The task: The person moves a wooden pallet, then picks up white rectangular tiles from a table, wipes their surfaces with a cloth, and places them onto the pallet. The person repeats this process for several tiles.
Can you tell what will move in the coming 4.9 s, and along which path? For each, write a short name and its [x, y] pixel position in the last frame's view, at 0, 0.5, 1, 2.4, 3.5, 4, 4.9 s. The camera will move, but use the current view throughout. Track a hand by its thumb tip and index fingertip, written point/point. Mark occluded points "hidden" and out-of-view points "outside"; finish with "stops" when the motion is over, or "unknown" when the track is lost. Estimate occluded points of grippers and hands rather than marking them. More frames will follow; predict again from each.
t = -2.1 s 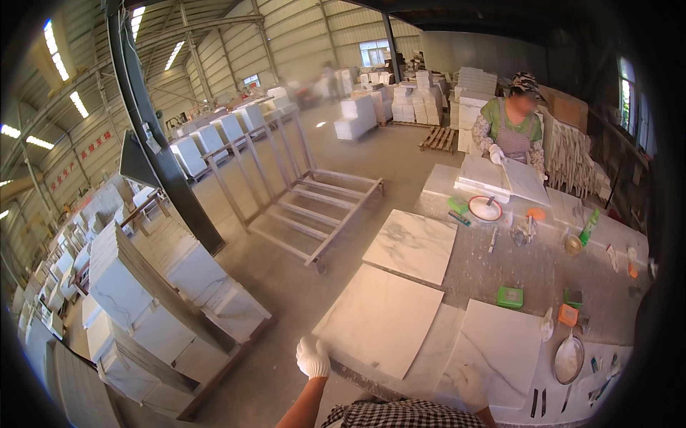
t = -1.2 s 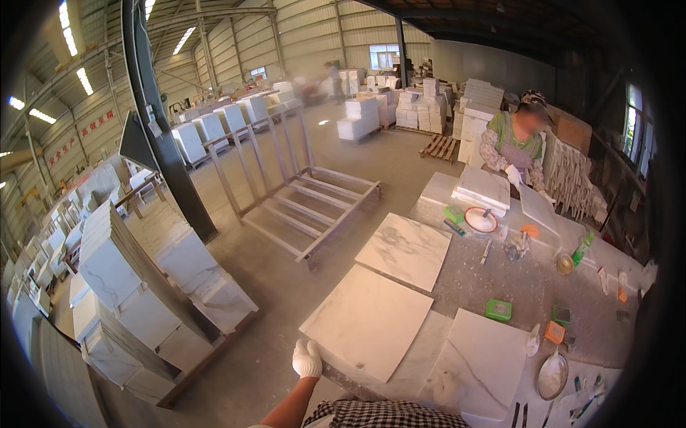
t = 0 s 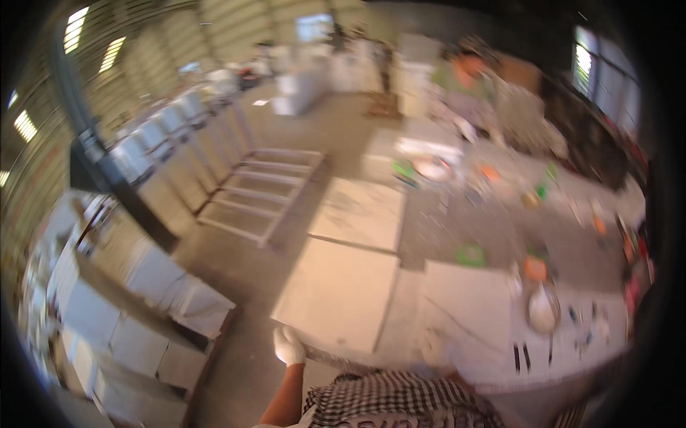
white cloth: [516, 281] [516, 281] [513, 277] [431, 281] [488, 278] [490, 329] [506, 346]
left hand: [286, 328]/[284, 328] [271, 322]/[267, 323] [356, 334]/[352, 323] [417, 360]/[411, 350] [409, 364]/[395, 357] [391, 365]/[371, 363] [389, 362]/[378, 365]
right hand: [417, 345]/[420, 336] [405, 353]/[409, 340] [500, 287]/[516, 267] [423, 297]/[423, 283] [485, 280]/[483, 267] [473, 337]/[479, 323] [500, 363]/[499, 353]

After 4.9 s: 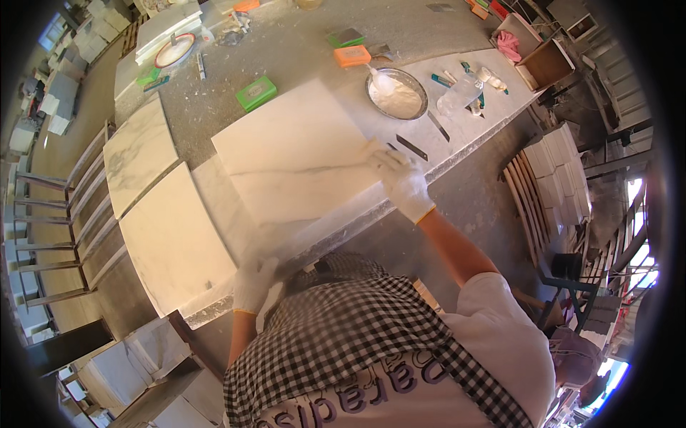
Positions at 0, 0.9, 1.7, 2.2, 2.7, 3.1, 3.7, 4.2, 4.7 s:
white cloth: [376, 154] [376, 132] [386, 135] [386, 135] [383, 135] [378, 134] [366, 118] stops
thin metal scraper blade: [393, 149] [393, 149] [393, 149] [393, 149] [397, 150] [399, 151] [402, 153] [401, 161] [389, 166]
left hand: [269, 260]/[266, 269] [262, 256]/[268, 245] [270, 226]/[262, 237] [268, 228]/[263, 237] [261, 229]/[256, 241] [258, 228]/[257, 239] [257, 226]/[256, 237] [256, 224]/[254, 234] [254, 224]/[249, 232]
right hand: [385, 173]/[375, 164] [375, 146]/[371, 137] [293, 173]/[284, 155] [255, 144]/[254, 126] [392, 114]/[393, 106] [398, 150]/[400, 140] [405, 183]/[405, 176] [405, 182]/[409, 179] [391, 188]/[392, 179]

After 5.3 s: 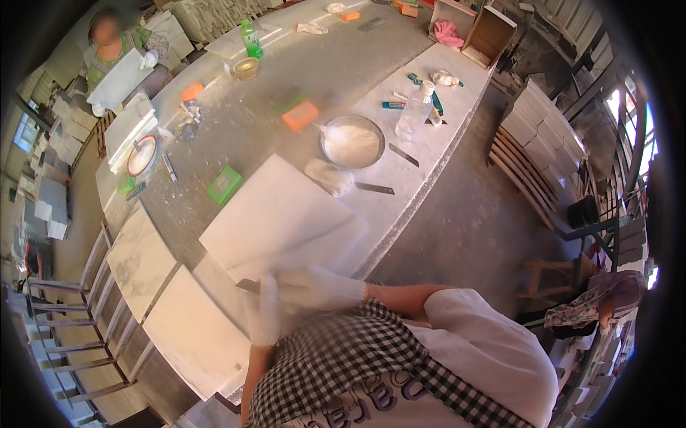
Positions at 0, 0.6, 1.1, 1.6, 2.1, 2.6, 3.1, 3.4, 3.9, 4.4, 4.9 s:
thin metal scraper blade: [251, 286] [352, 154] [348, 156] [350, 147] [292, 177] [223, 312] [223, 342] [223, 344] [220, 346] [224, 341] [230, 345]
left hand: [263, 274]/[274, 267] [242, 296]/[257, 298] [256, 295]/[271, 296] [275, 293]/[274, 285] [275, 305]/[288, 304] [267, 353]/[280, 349] [261, 355]/[277, 356] [267, 352]/[282, 353] [281, 353]/[258, 345] [253, 369]/[230, 376] [244, 351]/[214, 373]
right hand: [284, 301]/[284, 295] [363, 157]/[362, 154] [355, 152]/[355, 151] [358, 144]/[357, 146] [312, 170]/[311, 174] [235, 300]/[237, 299] [230, 331]/[233, 329] [230, 333]/[232, 327] [227, 335]/[229, 329] [231, 330]/[233, 327] [238, 334]/[242, 332]

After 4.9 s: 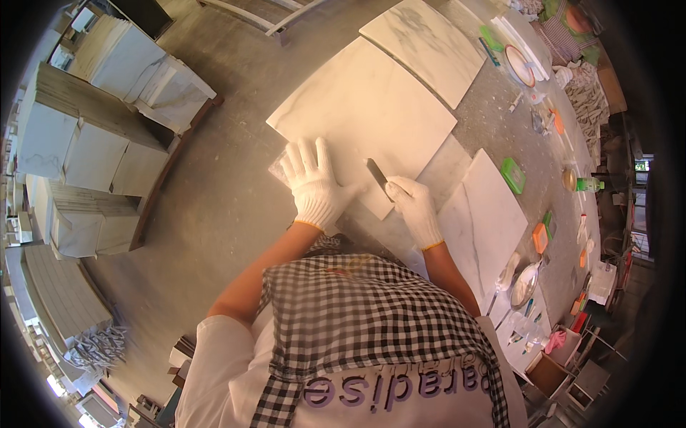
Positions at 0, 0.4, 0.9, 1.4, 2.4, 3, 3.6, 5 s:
thin metal scraper blade: [377, 175] [376, 182] [383, 188] [385, 193] [379, 167] [376, 154] [374, 147] [443, 150]
left hand: [357, 185]/[318, 140] [337, 168]/[295, 130] [352, 183]/[319, 142] [278, 157]/[251, 153] [291, 219]/[286, 223] [289, 210]/[289, 220] [289, 214]/[286, 208] [294, 106]/[324, 88]
right hand: [390, 185]/[385, 186] [390, 195]/[385, 192] [395, 200]/[390, 202] [397, 206]/[392, 206] [392, 179]/[387, 179] [391, 165]/[392, 157] [390, 167]/[390, 152] [446, 184]/[444, 168]

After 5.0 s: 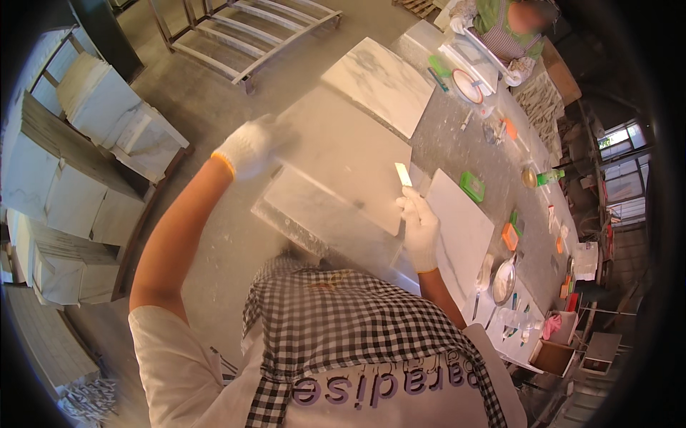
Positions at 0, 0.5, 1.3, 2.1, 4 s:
thin metal scraper blade: [403, 175] [470, 110] [479, 82] [452, 57] [418, 129]
white marble tile: [338, 153] [389, 94] [401, 75] [393, 74] [354, 127]
left hand: [269, 151]/[295, 133] [332, 62]/[334, 44] [376, 28]/[351, 9] [379, 29]/[352, 22] [335, 90]/[356, 123]
right hand: [410, 204]/[406, 190] [469, 132]/[467, 123] [482, 90]/[480, 94] [449, 64]/[458, 69] [408, 165]/[418, 155]

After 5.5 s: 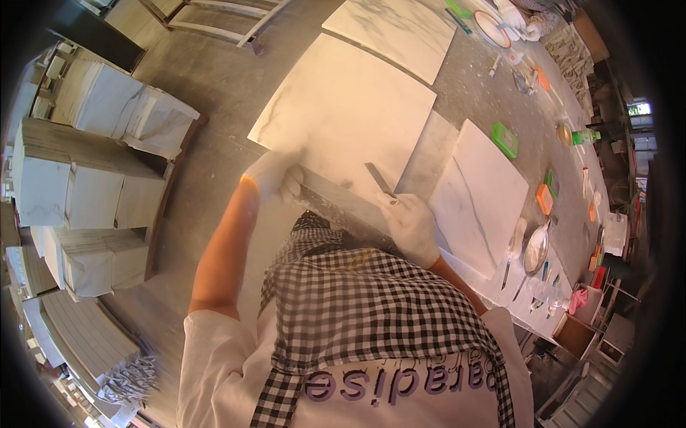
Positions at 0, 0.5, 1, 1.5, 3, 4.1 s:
thin metal scraper blade: [378, 179] [375, 197] [356, 195] [354, 192] [476, 210] [472, 213]
left hand: [301, 147]/[297, 178] [273, 196]/[267, 221] [276, 239]/[273, 244] [279, 232]/[276, 239] [291, 230]/[287, 233] [242, 202]/[240, 212]
right hand: [388, 208]/[381, 195] [388, 222]/[380, 210] [374, 220]/[364, 210] [374, 216]/[366, 209] [468, 234]/[467, 222] [350, 240]/[346, 242]

